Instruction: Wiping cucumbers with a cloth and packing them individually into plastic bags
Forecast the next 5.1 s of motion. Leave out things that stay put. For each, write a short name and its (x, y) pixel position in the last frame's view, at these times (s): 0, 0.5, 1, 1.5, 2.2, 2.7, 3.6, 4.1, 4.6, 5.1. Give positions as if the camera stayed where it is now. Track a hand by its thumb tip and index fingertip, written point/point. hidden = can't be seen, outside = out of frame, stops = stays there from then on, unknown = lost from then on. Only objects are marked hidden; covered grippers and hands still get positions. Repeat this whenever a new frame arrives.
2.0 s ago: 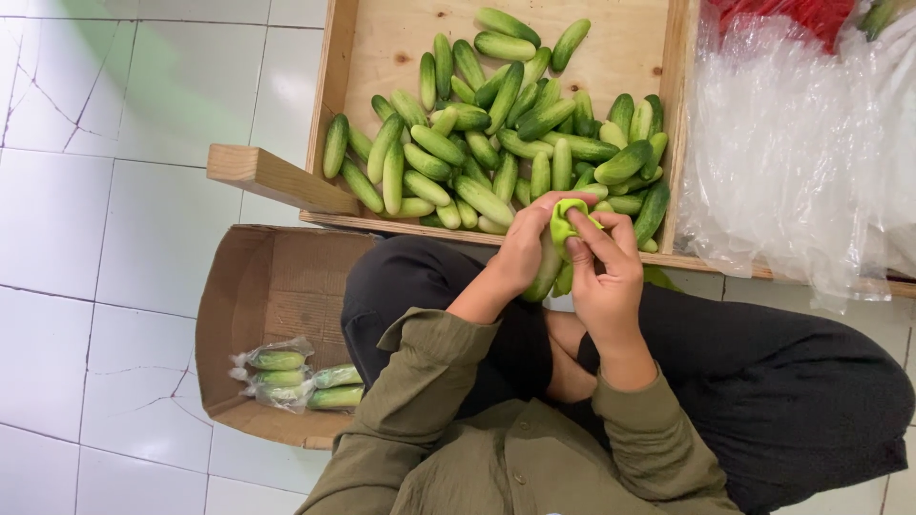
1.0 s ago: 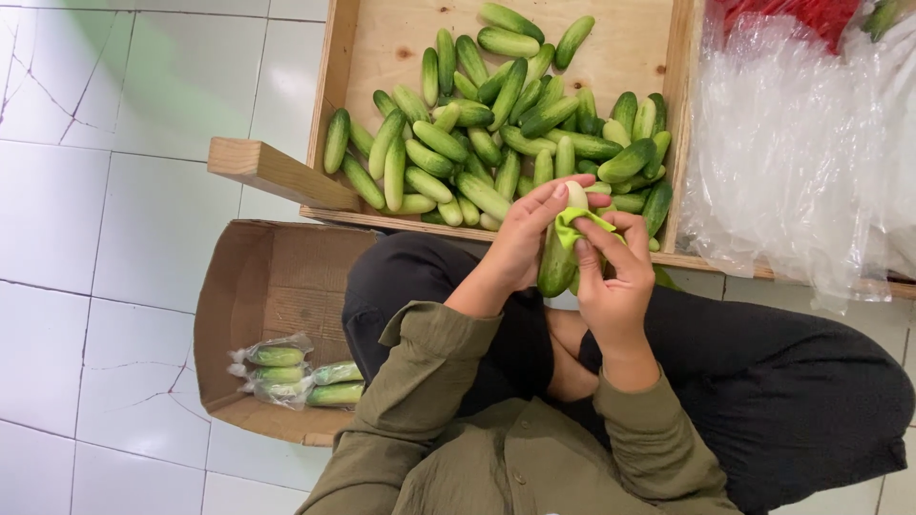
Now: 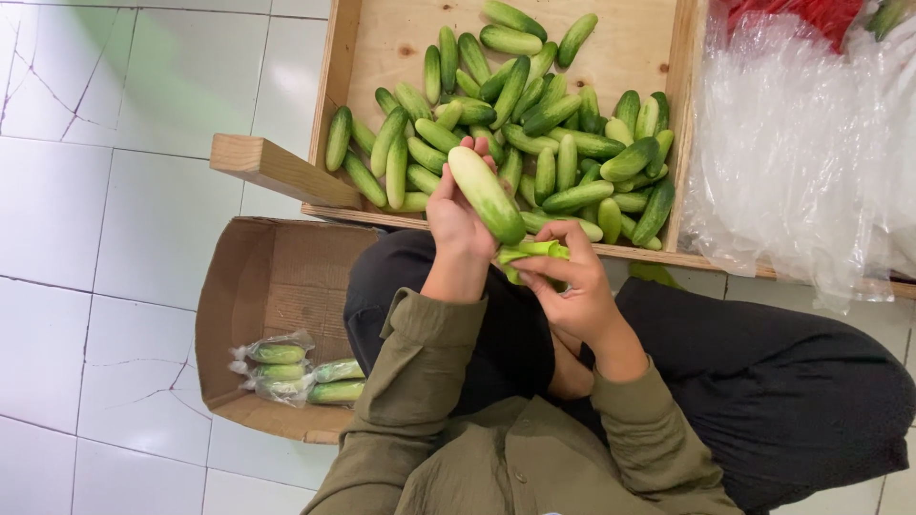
pale green cucumber: (485, 195) (511, 203) (557, 241) (543, 228) (514, 213) (642, 265) (681, 277) (684, 281) (748, 285) (759, 293)
lime green cloth: (531, 256) (547, 247) (594, 219) (560, 227) (541, 207) stops
clear plastic bag: hidden hidden hidden hidden hidden hidden hidden (684, 167) (701, 197) (670, 260)
left hand: (449, 164)/(469, 139) (472, 162)/(496, 160) (545, 183)/(555, 195) (524, 173)/(530, 181) (470, 170)/(484, 171) (621, 216)/(617, 215) (682, 186)/(689, 163) (685, 180)/(683, 173) (662, 222)/(662, 209) (626, 300)/(643, 253)
right hand: (518, 267)/(513, 262) (534, 258)/(533, 239) (594, 229)/(591, 207) (546, 243)/(540, 223) (550, 229)/(553, 202) (631, 275)/(630, 249) (667, 282)/(665, 271) (670, 285)/(669, 272) (722, 279)/(742, 271) (696, 281)/(748, 282)

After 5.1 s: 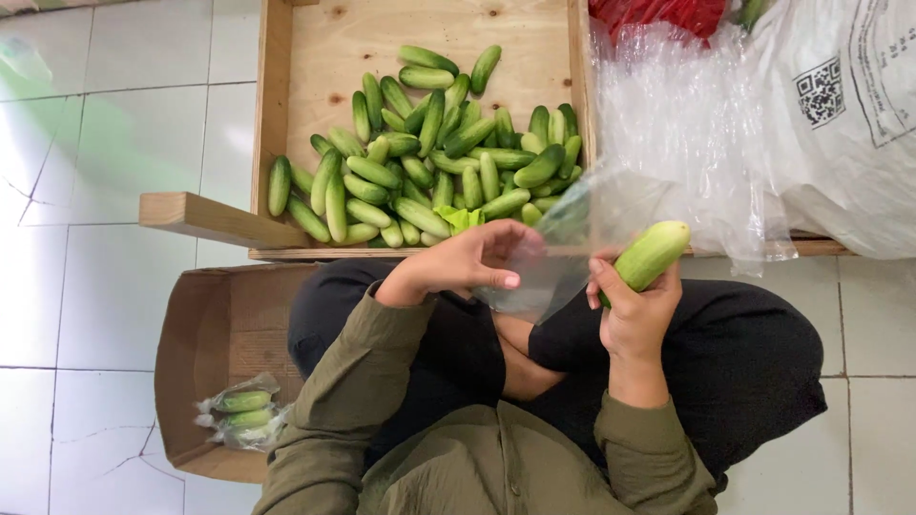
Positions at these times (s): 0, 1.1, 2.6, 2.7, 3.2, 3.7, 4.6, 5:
pale green cucumber: (643, 262) (601, 240) (532, 237) (522, 238) (496, 231) (478, 225) (443, 214) (442, 225)
clear plastic bag: (558, 243) (491, 223) (507, 254) (503, 257) (496, 243) (481, 253) (458, 148) (446, 165)
left hand: (523, 285)/(540, 242) (490, 240)/(464, 227) (500, 277)/(513, 250) (500, 276)/(515, 241) (507, 267)/(504, 235) (503, 280)/(511, 236) (493, 227)/(483, 203) (469, 209)/(467, 185)
right hand: (590, 260)/(632, 254) (589, 262)/(652, 227) (535, 241)/(552, 214) (521, 247)/(541, 214) (500, 268)/(534, 192) (490, 231)/(495, 249) (513, 238)/(511, 230) (492, 254)/(501, 252)

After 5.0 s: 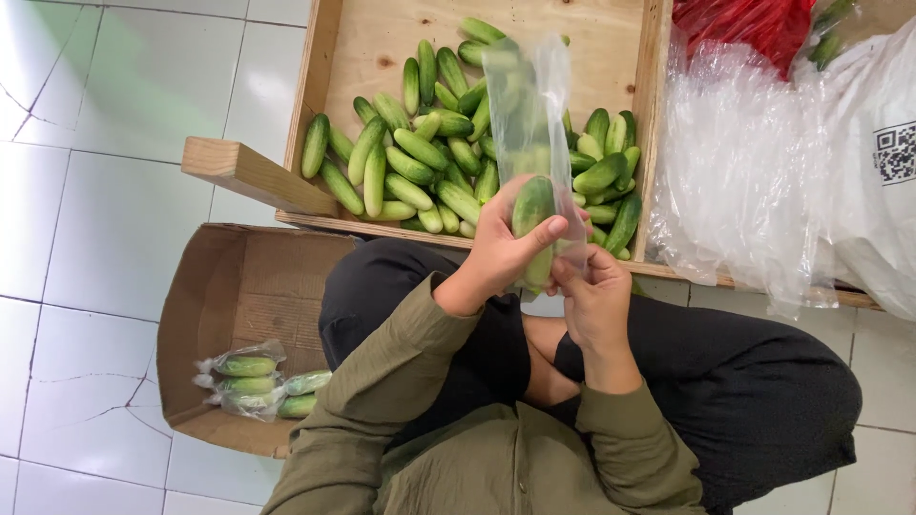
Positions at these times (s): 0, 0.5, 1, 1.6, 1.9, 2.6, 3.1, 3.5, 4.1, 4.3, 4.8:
pale green cucumber: (534, 232) (509, 208) (543, 233) (565, 271) (537, 242) (525, 244) (525, 232) (522, 224) (541, 223) (544, 235) (522, 246)
clear plastic bag: (532, 164) (495, 142) (589, 175) (641, 238) (564, 172) (540, 175) (519, 163) (510, 160) (537, 164) (533, 177) (508, 193)
left hand: (571, 221)/(566, 193) (520, 174)/(524, 148) (583, 227)/(583, 204) (602, 294)/(608, 275) (567, 224)/(592, 205) (564, 224)/(576, 184) (546, 189)/(556, 162) (530, 180)/(546, 166) (525, 180)/(551, 150) (543, 194)/(557, 151) (520, 178)/(541, 167)
right hand: (554, 261)/(561, 261) (594, 245)/(584, 245) (617, 239)/(624, 209) (763, 200)/(757, 189) (638, 248)/(629, 192) (549, 258)/(551, 243) (569, 254)/(568, 219) (526, 270)/(540, 237) (560, 269)/(571, 230) (577, 273)/(577, 232) (558, 274)/(539, 240)

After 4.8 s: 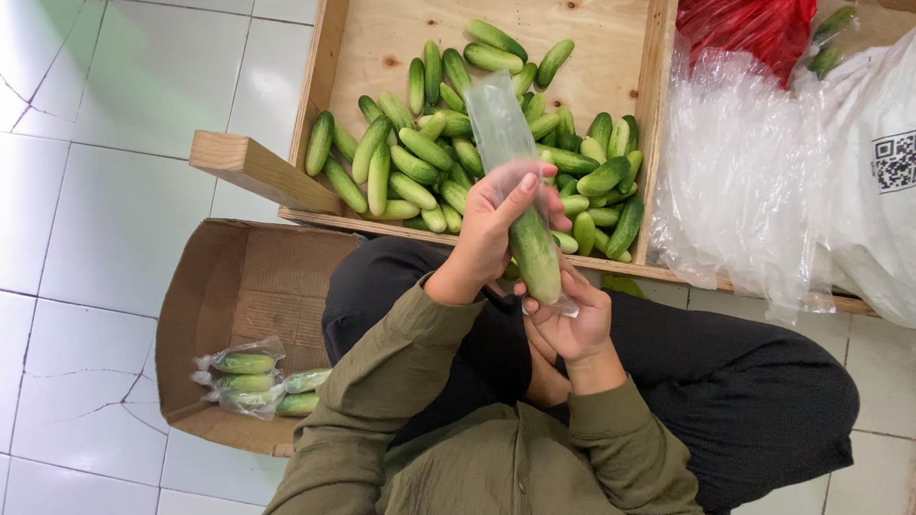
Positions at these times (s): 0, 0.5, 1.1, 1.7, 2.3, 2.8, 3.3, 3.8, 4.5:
pale green cucumber: (531, 246) (538, 260) (523, 298) (528, 310) (522, 314) (544, 268) (541, 271) (558, 276) (573, 296)
clear plastic bag: (518, 193) (557, 204) (591, 256) (581, 285) (581, 302) (584, 256) (576, 245) (564, 266) (573, 287)
left hand: (532, 178)/(552, 168) (571, 209)/(582, 226) (597, 258)/(596, 289) (611, 271)/(570, 305) (613, 333)/(574, 327) (586, 264)/(579, 243) (575, 249)/(572, 234) (576, 246)/(574, 237) (577, 243)/(562, 237)
right hand: (565, 276)/(547, 242) (582, 249)/(566, 227) (686, 202)/(685, 199) (578, 290)/(592, 248) (646, 284)/(652, 277) (651, 263)/(646, 254) (633, 233)/(637, 229) (598, 240)/(600, 235) (563, 229)/(555, 227)

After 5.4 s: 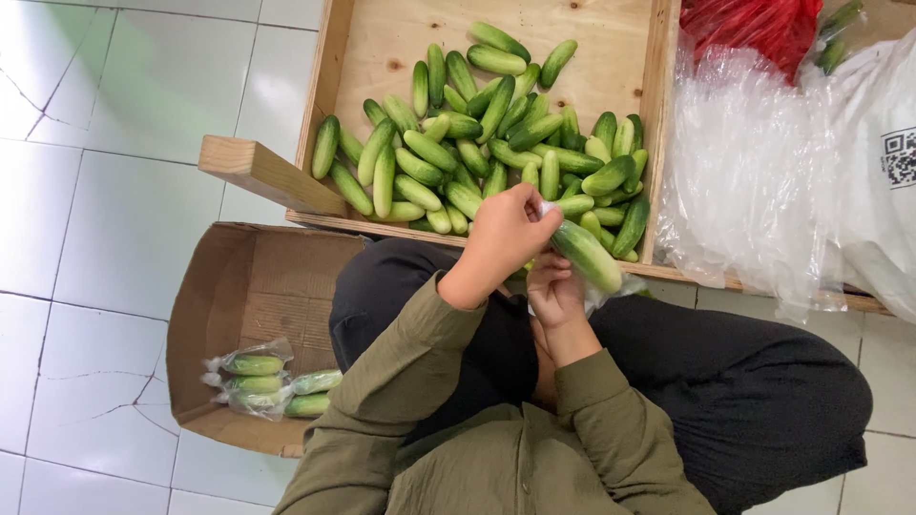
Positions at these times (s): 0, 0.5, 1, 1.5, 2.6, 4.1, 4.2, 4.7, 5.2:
pale green cucumber: (585, 256) (575, 251) (594, 232) (564, 245) (591, 235) (587, 259) (589, 259) (576, 259) (570, 271)
clear plastic bag: (584, 253) (573, 241) (592, 229) (562, 220) (588, 228) (596, 245) (597, 246) (595, 249) (576, 264)
left hand: (559, 214)/(538, 217) (576, 231)/(562, 224) (560, 210)/(542, 215) (568, 212)/(556, 211) (592, 230)/(587, 224) (600, 245)/(599, 236) (599, 243)/(600, 234) (601, 241)/(602, 238) (589, 238)/(591, 229)
right hand: (562, 252)/(562, 244) (543, 243)/(543, 238) (546, 242)/(549, 241) (560, 233)/(556, 235) (571, 235)/(572, 243) (598, 241)/(605, 217) (600, 241)/(606, 218) (606, 241)/(610, 243) (588, 244)/(598, 245)

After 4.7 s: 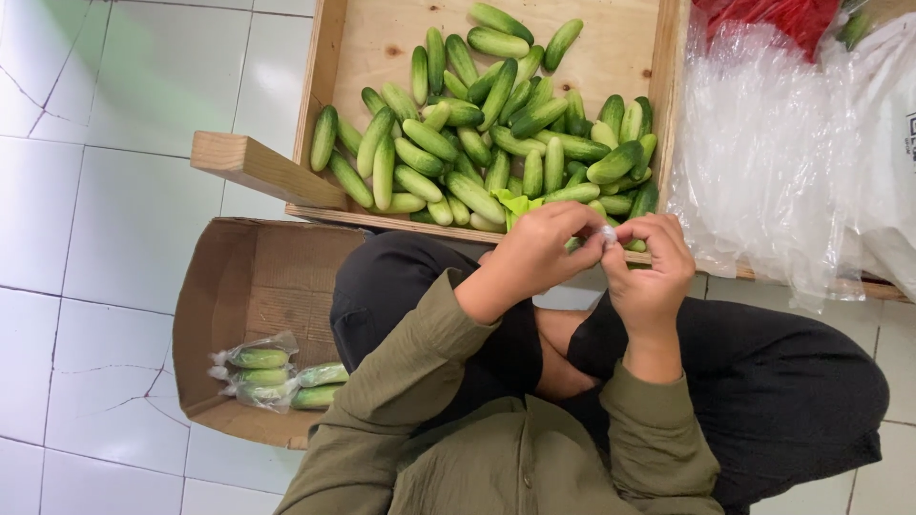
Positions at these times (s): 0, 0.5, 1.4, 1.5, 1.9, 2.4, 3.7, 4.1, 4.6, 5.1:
pale green cucumber: (578, 252) (572, 264) (578, 245) (577, 243) (573, 247) (575, 274) (566, 295) (566, 288) (566, 292) (544, 250)
clear plastic bag: (598, 242) (578, 257) (604, 240) (599, 240) (590, 243) (579, 270) (569, 291) (568, 286) (569, 289) (543, 245)
left hand: (604, 233)/(605, 229) (592, 229)/(594, 221) (602, 239)/(609, 232) (605, 239)/(613, 232) (597, 230)/(606, 227) (598, 237)/(614, 237) (613, 243)/(627, 234) (610, 238)/(612, 231) (599, 241)/(619, 234) (511, 160)/(542, 159)
right hand: (610, 233)/(614, 235) (591, 236)/(601, 237) (613, 228)/(621, 238) (609, 230)/(621, 236) (593, 243)/(608, 239) (618, 238)/(617, 241) (638, 236)/(631, 243) (622, 239)/(621, 242) (626, 235)/(622, 240) (582, 257)/(539, 241)

